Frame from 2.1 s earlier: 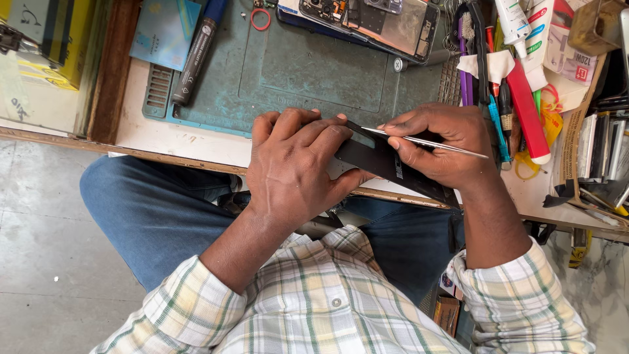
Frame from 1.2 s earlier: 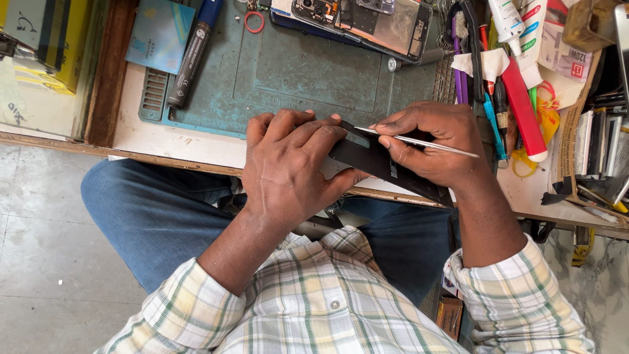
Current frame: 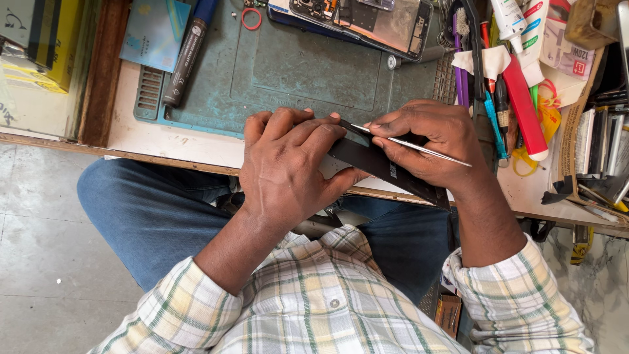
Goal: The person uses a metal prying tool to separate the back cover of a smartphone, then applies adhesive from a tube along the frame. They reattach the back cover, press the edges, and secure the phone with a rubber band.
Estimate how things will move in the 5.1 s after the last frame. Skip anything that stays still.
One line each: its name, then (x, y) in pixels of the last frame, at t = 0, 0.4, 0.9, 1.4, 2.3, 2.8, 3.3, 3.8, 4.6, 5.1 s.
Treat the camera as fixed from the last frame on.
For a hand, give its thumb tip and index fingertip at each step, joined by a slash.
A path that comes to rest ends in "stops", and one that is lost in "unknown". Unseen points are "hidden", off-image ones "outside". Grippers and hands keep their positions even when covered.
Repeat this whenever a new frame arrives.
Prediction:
iridescent phone back cover with black inner side: (379, 163) (381, 165) (380, 163) (381, 162) (380, 163) (380, 159) (371, 164) (361, 161) (374, 159) (375, 168)
metal tweezers: (411, 146) (407, 146) (413, 142) (416, 143) (413, 140) (428, 131) (379, 140) (374, 141) (494, 160) (461, 178)
left hand: (369, 174)/(338, 134) (369, 172)/(337, 132) (369, 173)/(336, 129) (367, 175)/(338, 131) (371, 174)/(336, 130) (368, 174)/(336, 130) (345, 167)/(337, 130) (346, 180)/(338, 135) (348, 174)/(336, 133) (350, 192)/(343, 124)
right hand: (377, 143)/(377, 132) (374, 143)/(374, 130) (378, 142)/(380, 131) (379, 139)/(379, 130) (374, 138)/(378, 128) (389, 126)/(388, 113) (353, 129)/(359, 117) (349, 123)/(360, 111) (452, 126)/(462, 138) (417, 176)/(429, 156)

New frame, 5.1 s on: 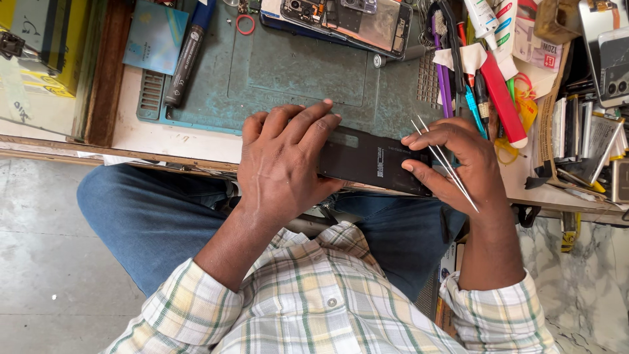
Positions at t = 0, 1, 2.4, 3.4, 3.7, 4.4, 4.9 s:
metal tweezers: (446, 164) (474, 152) (468, 161) (470, 165) (467, 162) (477, 161) (464, 165)
left hand: (344, 183)/(333, 118) (333, 176)/(328, 142) (332, 174)/(334, 130) (331, 170)/(332, 130) (332, 171)/(334, 130) (337, 175)/(332, 131) (335, 176)/(330, 132)
right hand: (405, 165)/(415, 145) (437, 133)/(432, 115) (432, 158)/(440, 151) (431, 157)/(439, 152) (429, 157)/(439, 153) (435, 151)/(445, 147) (423, 155)/(435, 154)

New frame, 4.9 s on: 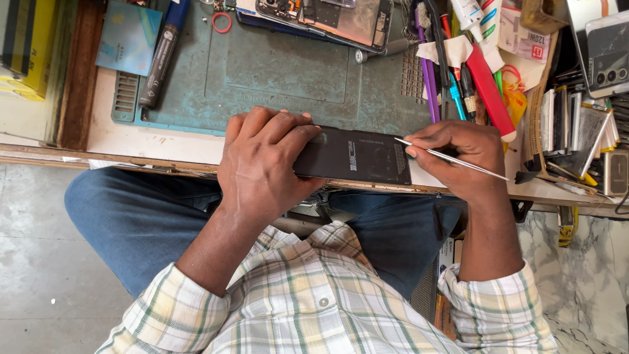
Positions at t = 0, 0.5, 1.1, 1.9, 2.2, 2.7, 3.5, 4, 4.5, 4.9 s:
iridescent phone back cover with black inner side: (340, 153) (342, 152) (345, 152) (343, 155) (343, 154) (341, 155) (359, 145) (368, 135) (337, 133) (335, 128)
metal tweezers: (452, 159) (443, 149) (436, 149) (433, 151) (438, 149) (427, 148) (471, 154) (473, 168) (475, 150) (389, 153)
left hand: (322, 175)/(315, 130) (342, 187)/(314, 131) (333, 179)/(315, 131) (332, 171)/(312, 133) (333, 172)/(313, 132) (331, 172)/(312, 133) (305, 163)/(327, 140) (299, 131)/(291, 138) (282, 102)/(278, 125) (292, 84)/(268, 122)
right hand: (411, 150)/(422, 149) (404, 149)/(409, 134) (396, 148)/(400, 140) (391, 150)/(399, 145) (392, 146)/(400, 142) (387, 152)/(396, 143) (445, 156)/(427, 130) (435, 138)/(423, 137) (446, 119)/(451, 101) (340, 176)/(353, 115)

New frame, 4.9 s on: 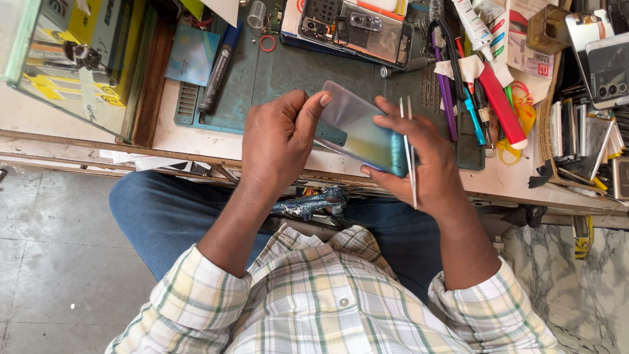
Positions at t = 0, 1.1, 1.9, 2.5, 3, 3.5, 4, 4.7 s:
iridescent phone back cover with black inner side: (362, 130) (344, 108) (335, 110) (336, 96) (300, 75) (295, 73) (285, 62) (285, 62)
metal tweezers: (409, 152) (413, 31) (438, 44) (512, 119) (484, 133) (446, 133) (439, 127) (452, 143)
opened smartphone with exposed internals: (356, 29) (362, 26) (388, 29) (452, 88) (427, 109) (395, 115) (379, 113) (379, 113)
small camera lens cover: (366, 21) (366, 21) (395, 21) (468, 85) (444, 109) (405, 113) (396, 111) (410, 116)
left hand: (327, 91)/(303, 125) (299, 94)/(281, 107) (321, 123)/(313, 62) (309, 94)/(289, 69) (252, 50)/(236, 50) (290, 93)/(278, 67) (329, 114)/(317, 90) (354, 110)/(364, 108)
right hand: (364, 175)/(377, 119) (380, 31)/(392, 15) (389, 65)/(422, 30) (456, 129)/(491, 97) (432, 150)/(466, 121) (404, 152)/(428, 120) (405, 125)/(423, 113) (422, 117)/(439, 119)

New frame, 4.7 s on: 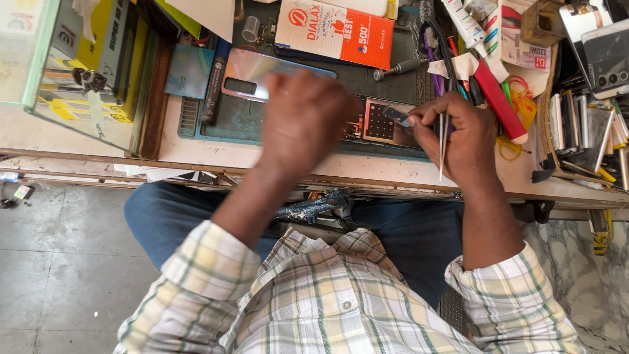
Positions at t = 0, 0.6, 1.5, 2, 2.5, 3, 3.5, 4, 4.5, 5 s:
metal tweezers: (442, 140) (393, 135) (383, 133) (374, 136) (382, 132) (391, 132) (412, 89) (398, 83) stops
small camera lens cover: (398, 116) (350, 127) (339, 123) (338, 124) (341, 122) (346, 120) (345, 113) stops
white and red T-7000 glue tube: (462, 21) (462, 21) (462, 21) (462, 21) (462, 21) (462, 21) (462, 21) outside outside (415, 196)
left hand: (344, 113)/(353, 111) (298, 144)/(290, 127) (326, 141)/(325, 123) (326, 143)/(329, 123) (324, 145)/(334, 125) (338, 152)/(343, 128) (359, 175)/(348, 109) (361, 178)/(352, 115) (360, 178)/(351, 111) (386, 232)/(384, 180)
right hand: (412, 116)/(428, 118) (361, 127)/(379, 124) (352, 136)/(370, 126) (347, 133)/(361, 125) (357, 128)/(364, 125) (368, 127)/(372, 122) (416, 93)/(415, 79) (453, 28)/(465, 14) (507, 32)/outside (411, 206)/(400, 187)

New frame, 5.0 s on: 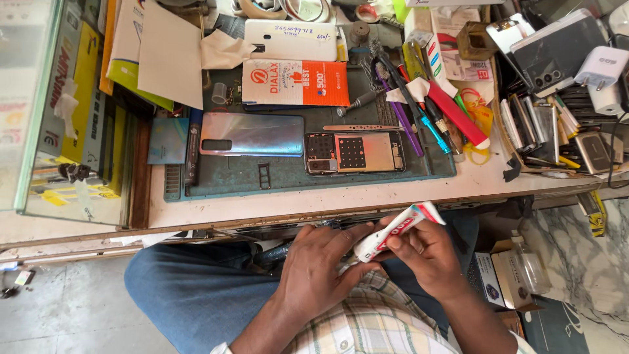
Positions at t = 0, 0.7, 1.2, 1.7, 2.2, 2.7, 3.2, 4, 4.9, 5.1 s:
white and red T-7000 glue tube: (395, 232) (384, 250) (390, 259) (383, 253) (381, 256) (435, 226) (405, 240) (422, 203) (360, 121) (354, 125)
left hand: (378, 270)/(367, 220) (365, 276)/(360, 236) (350, 268)/(347, 258) (342, 256)/(333, 250) (347, 257)/(337, 239) (375, 239)/(354, 226) (360, 245)/(358, 232) (310, 207)/(299, 221) (316, 184)/(305, 180) (315, 183)/(305, 182)
right hand: (399, 238)/(387, 219) (418, 240)/(402, 230) (421, 261)/(401, 248) (406, 261)/(396, 245) (398, 266)/(396, 254) (443, 238)/(445, 229) (418, 254)/(417, 246) (435, 209)/(430, 202) (372, 124)/(370, 126) (367, 127)/(370, 133)

